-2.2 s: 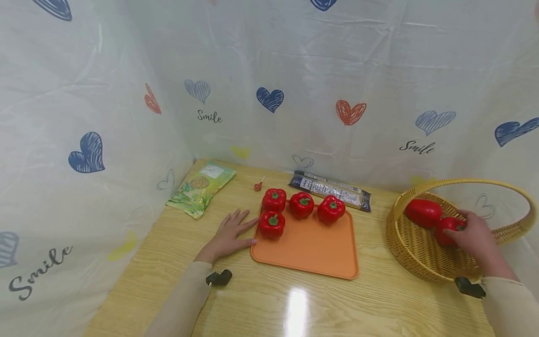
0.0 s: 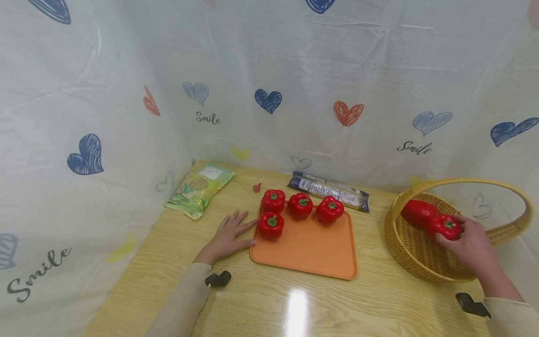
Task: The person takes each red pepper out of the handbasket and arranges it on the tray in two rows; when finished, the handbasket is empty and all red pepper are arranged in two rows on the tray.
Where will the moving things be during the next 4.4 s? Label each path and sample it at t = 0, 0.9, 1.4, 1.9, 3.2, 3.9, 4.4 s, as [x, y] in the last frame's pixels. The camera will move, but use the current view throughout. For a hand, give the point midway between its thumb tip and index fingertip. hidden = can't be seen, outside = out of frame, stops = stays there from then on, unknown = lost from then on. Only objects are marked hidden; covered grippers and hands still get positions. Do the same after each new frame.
red bell pepper: [444, 228] [429, 225] [419, 226] [404, 227] [354, 233] [331, 232] [317, 229]
right hand: [448, 229] [431, 225] [420, 227] [407, 229] [355, 234] [331, 232] [317, 231]

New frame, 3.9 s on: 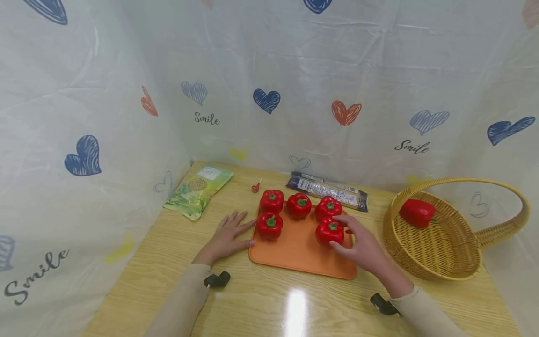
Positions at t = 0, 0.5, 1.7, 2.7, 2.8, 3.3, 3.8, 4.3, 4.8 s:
red bell pepper: [330, 232] [316, 229] [298, 226] stops
right hand: [329, 232] [315, 231] [298, 227] [300, 228] [301, 228] [301, 227] [301, 228] [304, 229] [315, 228]

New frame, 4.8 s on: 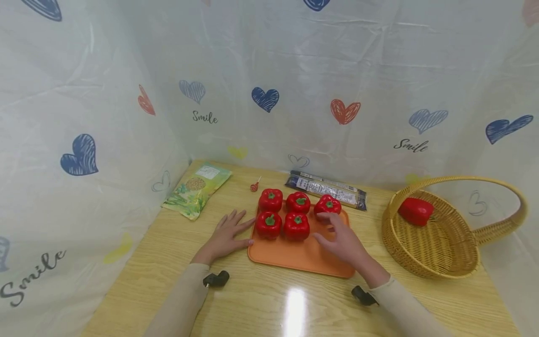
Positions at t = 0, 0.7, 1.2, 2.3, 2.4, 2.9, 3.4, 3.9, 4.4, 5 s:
red bell pepper: [415, 212] [415, 212] [415, 212] [415, 212] [415, 212] [415, 212] [415, 212] [415, 212] [420, 210] [426, 215]
right hand: [314, 228] [345, 226] [369, 225] [420, 210] [422, 209] [430, 203] unknown

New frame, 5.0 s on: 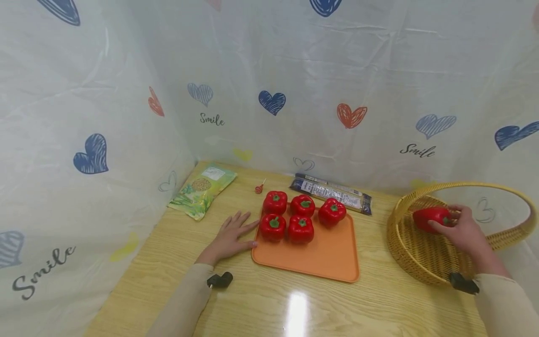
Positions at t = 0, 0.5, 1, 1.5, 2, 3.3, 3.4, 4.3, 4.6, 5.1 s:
red bell pepper: [432, 220] [435, 220] [438, 223] [436, 226] [430, 228] [403, 231] [400, 232] [374, 236] [365, 237] [350, 236]
right hand: [445, 216] [443, 216] [440, 218] [440, 221] [430, 224] [401, 231] [399, 232] [372, 236] [362, 237] [347, 236]

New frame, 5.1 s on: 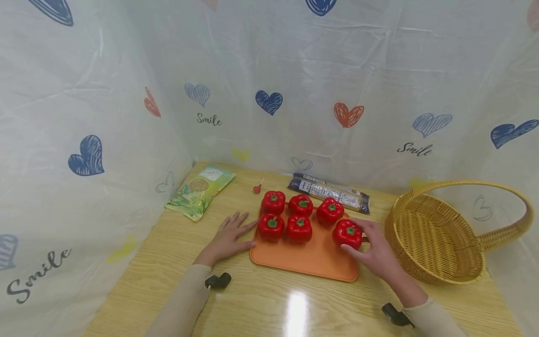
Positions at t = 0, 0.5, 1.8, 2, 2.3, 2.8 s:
red bell pepper: [348, 235] [334, 235] [329, 234] stops
right hand: [345, 235] [333, 236] [332, 236] [333, 236] [335, 237] [345, 240]

